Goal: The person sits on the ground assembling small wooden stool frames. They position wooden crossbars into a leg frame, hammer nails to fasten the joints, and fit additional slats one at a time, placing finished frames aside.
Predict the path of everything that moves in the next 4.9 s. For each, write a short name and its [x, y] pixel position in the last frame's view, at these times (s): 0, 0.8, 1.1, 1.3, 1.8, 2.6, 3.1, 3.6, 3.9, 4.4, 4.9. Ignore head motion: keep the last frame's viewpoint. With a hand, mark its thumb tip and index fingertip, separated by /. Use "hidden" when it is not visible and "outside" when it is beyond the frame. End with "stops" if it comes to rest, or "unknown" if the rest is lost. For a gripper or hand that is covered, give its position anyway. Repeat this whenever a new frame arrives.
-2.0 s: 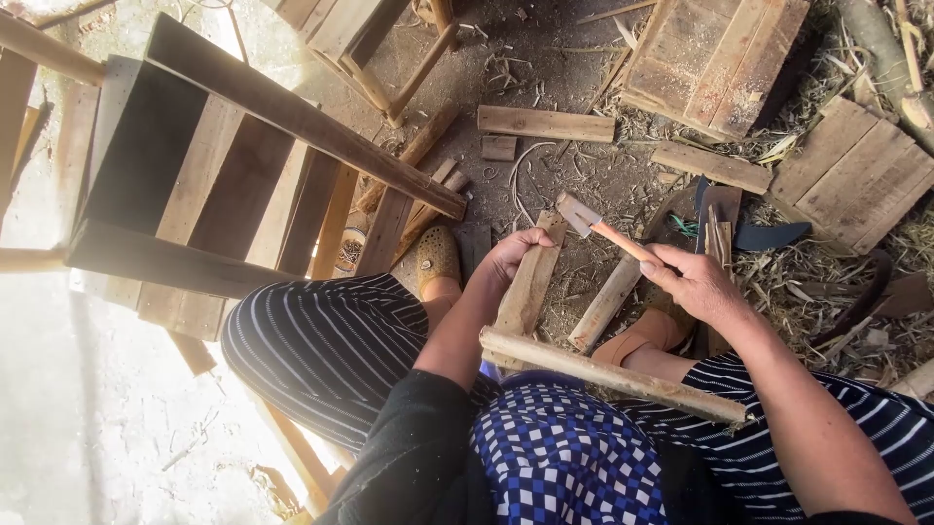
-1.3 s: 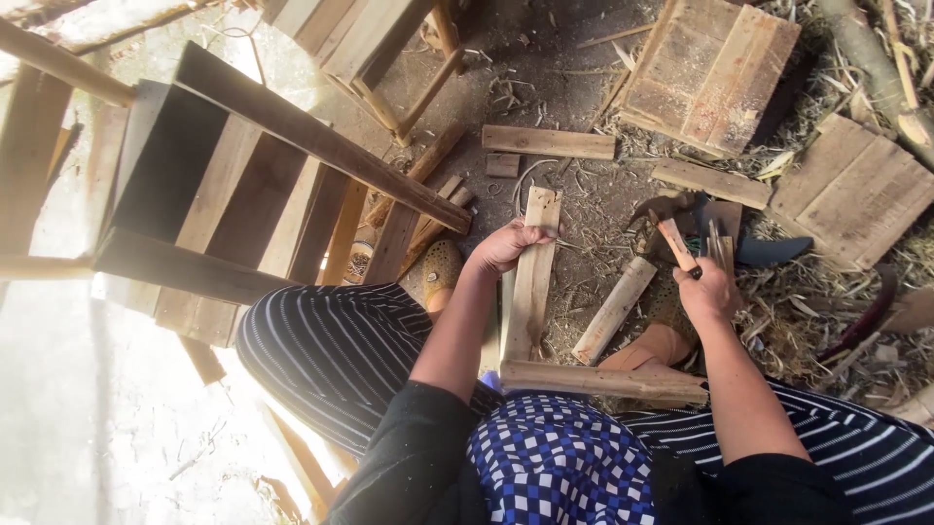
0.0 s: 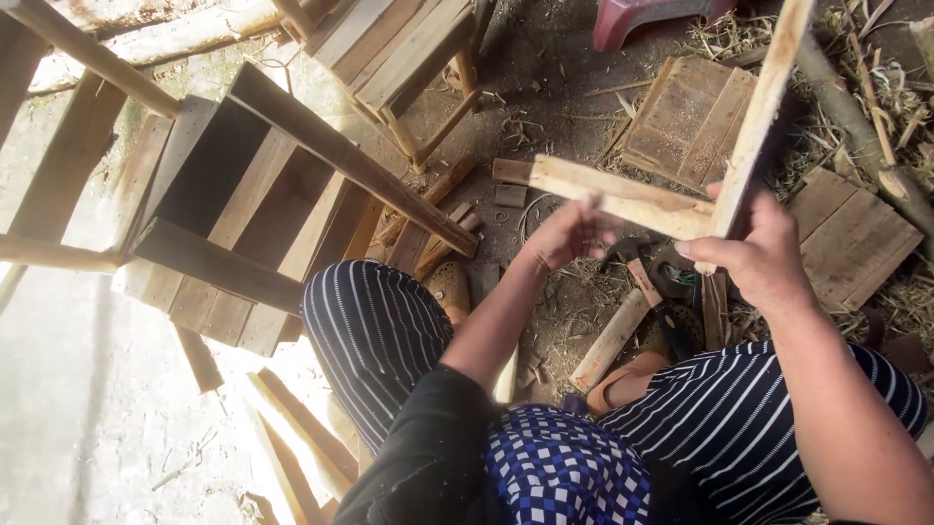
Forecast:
L-shaped wooden leg frame: [693, 216] [700, 124] [698, 118] [692, 118] [660, 134] [618, 180] [612, 206] [641, 163] [649, 156] [652, 153] [646, 157]
brown wooden slat: [514, 172] [543, 162] [547, 164] [543, 170] [546, 203] [550, 209] [537, 206] [548, 201] [551, 208] [548, 204] [535, 194]
left hand: [592, 194]/[611, 210] [529, 168]/[535, 144] [542, 162]/[534, 146] [527, 166]/[538, 152] [546, 201]/[541, 197] [490, 186]/[489, 178] [471, 220]/[471, 217] [531, 220]/[527, 194] [527, 217]/[526, 204] [515, 223]/[519, 198] [512, 213]/[506, 196]
right hand: [695, 250]/[707, 191] [708, 185]/[741, 134] [704, 179]/[730, 125] [699, 180]/[723, 122] [693, 194]/[713, 137] [658, 229]/[662, 181] [655, 244]/[650, 201] [670, 220]/[686, 172] [679, 218]/[699, 164] stops

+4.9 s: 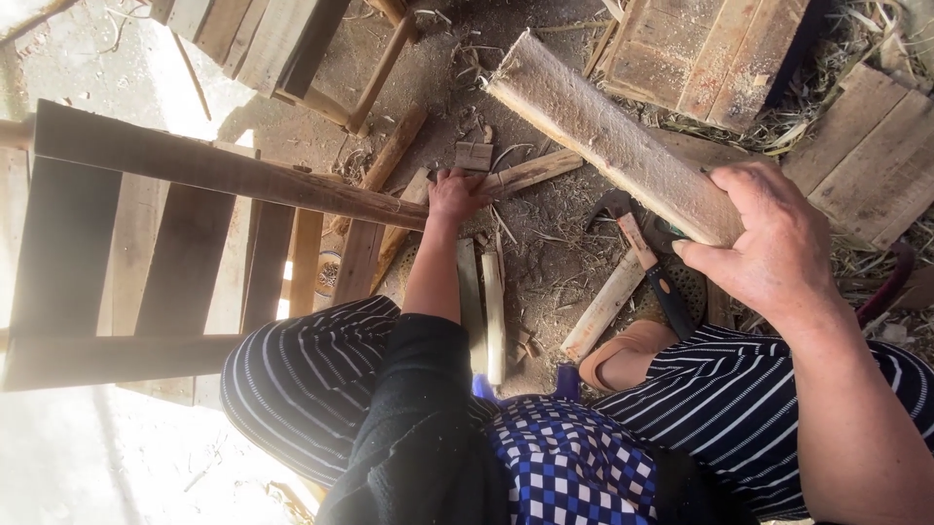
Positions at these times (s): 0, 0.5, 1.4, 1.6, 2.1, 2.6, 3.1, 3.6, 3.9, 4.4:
L-shaped wooden leg frame: [642, 163] [637, 164] [629, 158] [621, 161] [616, 156] [596, 175] [576, 208] [581, 262] [585, 285] [587, 279]
left hand: [492, 200]/[482, 177] [478, 186]/[474, 167] [506, 196]/[497, 206] [480, 196]/[486, 190] [475, 188]/[486, 174] [481, 196]/[479, 180] [501, 221]/[490, 185] [595, 355]/[609, 347] [543, 316]/[538, 281] [551, 313]/[559, 290]
right hand: [688, 241]/[711, 176] [685, 240]/[709, 177] [679, 233]/[702, 169] [672, 230]/[690, 165] [666, 222]/[678, 159] [642, 223]/[645, 167] [626, 240]/[620, 191] [602, 266]/[590, 251] [595, 289]/[580, 281] [585, 304]/[576, 278]

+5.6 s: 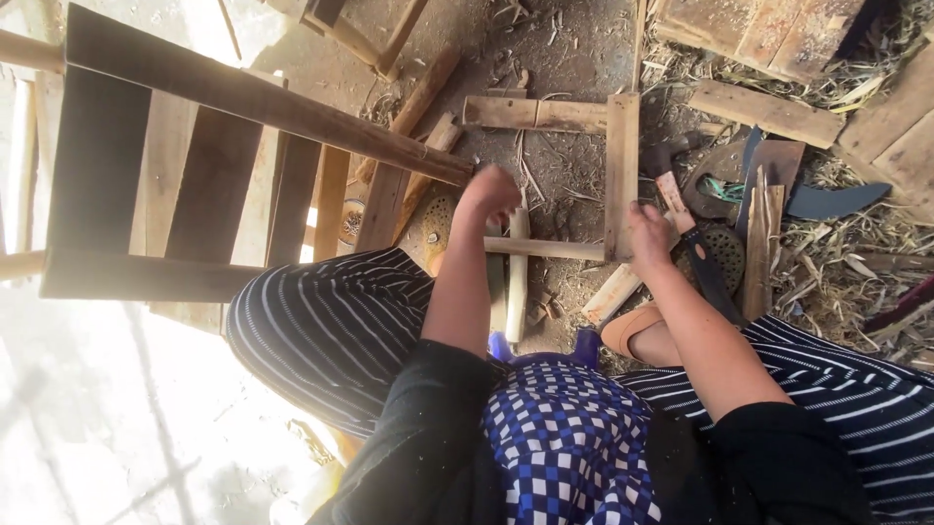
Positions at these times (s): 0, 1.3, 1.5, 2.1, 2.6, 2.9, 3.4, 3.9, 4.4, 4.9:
L-shaped wooden leg frame: [616, 226] [636, 196] [635, 197] [632, 198] [638, 174] [636, 180] [679, 154] [732, 136] [704, 149] [677, 151]
pale stick and dark flat plank bunch: [512, 277] [512, 277] [517, 277] [519, 291] [518, 277] [513, 277] [496, 208] [148, 282] [295, 360] hidden
left hand: [513, 203]/[517, 204] [518, 233]/[507, 215] [526, 225]/[513, 218] [527, 248]/[502, 206] [528, 256]/[472, 225] [519, 257]/[475, 227] [476, 203]/[480, 158] [192, 294]/[218, 241] [305, 371]/[257, 374] [272, 339]/[244, 328]
right hand: [630, 203]/[627, 209] [664, 175]/[657, 187] [663, 171]/[656, 182] [664, 169]/[655, 181] [673, 151]/[663, 161] [669, 154]/[661, 163] [717, 120]/[702, 118] [787, 102]/[762, 89] [755, 122]/[736, 104] [717, 132]/[702, 118]

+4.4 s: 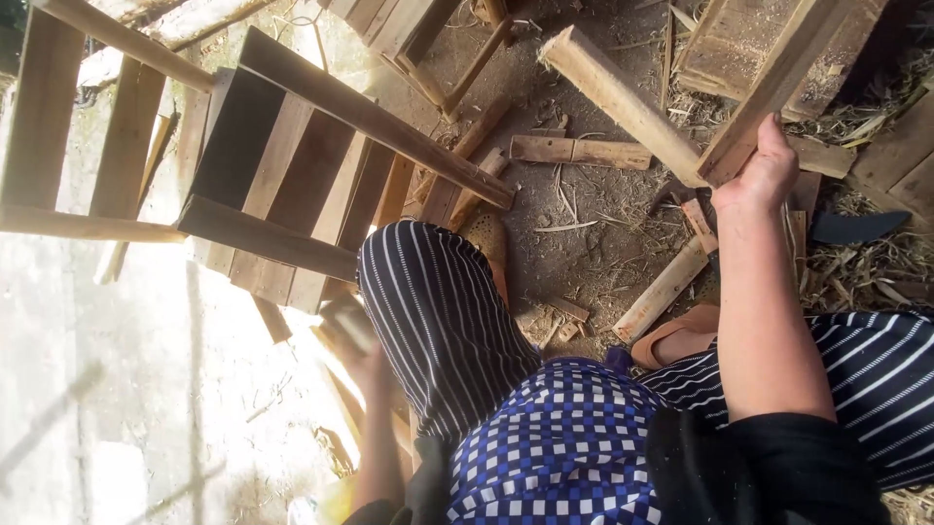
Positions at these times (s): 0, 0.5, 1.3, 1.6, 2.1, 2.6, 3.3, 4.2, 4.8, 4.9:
L-shaped wooden leg frame: [733, 143] [707, 149] [643, 217] [631, 228] [622, 227] [623, 244] [626, 250] stops
brown wooden slat: [581, 152] [581, 152] [581, 152] [577, 148] [563, 161] [563, 150] stops
left hand: [371, 318]/[324, 323] [352, 280]/[326, 272] [523, 130]/[523, 108] [556, 162]/[567, 142] [573, 160]/[570, 156] [563, 152]/[568, 158] [557, 150]/[567, 150] [575, 153]/[593, 144] stops
right hand: [775, 119]/[758, 106] [743, 132]/[730, 124] [657, 188]/[650, 202] [650, 207]/[645, 211] [635, 201]/[630, 208] [637, 224]/[631, 230] [642, 231]/[634, 238] [645, 232]/[636, 240] stops

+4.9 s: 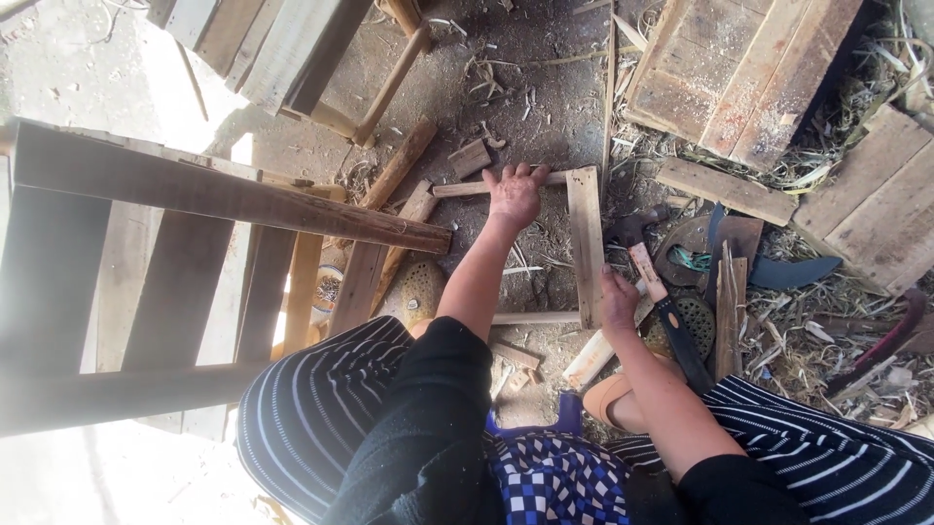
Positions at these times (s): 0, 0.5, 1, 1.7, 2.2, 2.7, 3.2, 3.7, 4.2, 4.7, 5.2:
left hand: [528, 187]/[544, 176] [560, 178]/[569, 166] [567, 175]/[568, 167] [568, 173]/[570, 168] [569, 174]/[570, 167] [571, 176]/[572, 169] [570, 177]/[570, 169] [569, 176]/[572, 168] [575, 177]/[568, 177] [580, 176]/[571, 176] [566, 184]/[565, 176]
right hand: [609, 271]/[600, 286] [591, 258]/[595, 268] [588, 168]/[589, 160] [590, 161]/[590, 164] [587, 160]/[583, 160] [622, 168]/[605, 174] [592, 177]/[592, 173] [592, 175]/[591, 171] [590, 176]/[589, 170] [657, 209]/[663, 201] [632, 292]/[649, 262]

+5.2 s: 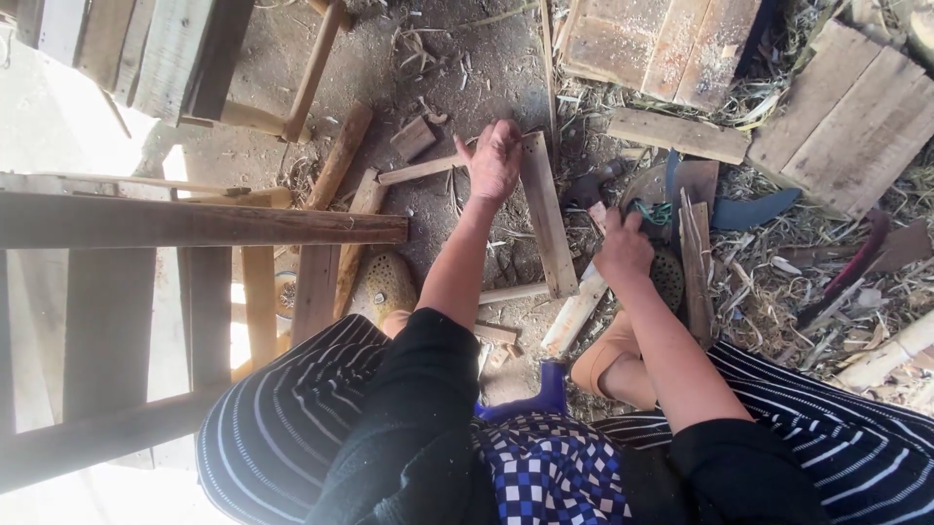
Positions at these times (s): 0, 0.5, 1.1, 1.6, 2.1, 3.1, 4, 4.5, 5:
claw hammer with black grip: [613, 238] [615, 227] [593, 175] [563, 182] [563, 177] [567, 176] [550, 176] [577, 161] [673, 220]
brown wooden slat: [455, 160] [451, 163] [447, 162] [444, 165] [447, 166] [449, 167] [442, 169] [443, 168] [414, 169]
left hand: [519, 148]/[516, 139] [530, 165]/[513, 142] [527, 163]/[509, 140] [525, 164]/[508, 141] [526, 166]/[510, 145] [523, 166]/[511, 146] [514, 170]/[503, 141] [513, 171]/[504, 142] [496, 153]/[490, 112]
right hand: [603, 248]/[615, 214] [610, 235]/[610, 210] [589, 182]/[586, 165] [558, 184]/[562, 175] [560, 182]/[566, 173] [567, 180]/[570, 175] [544, 179]/[551, 177] [583, 158]/[579, 164] [669, 231]/[672, 196]

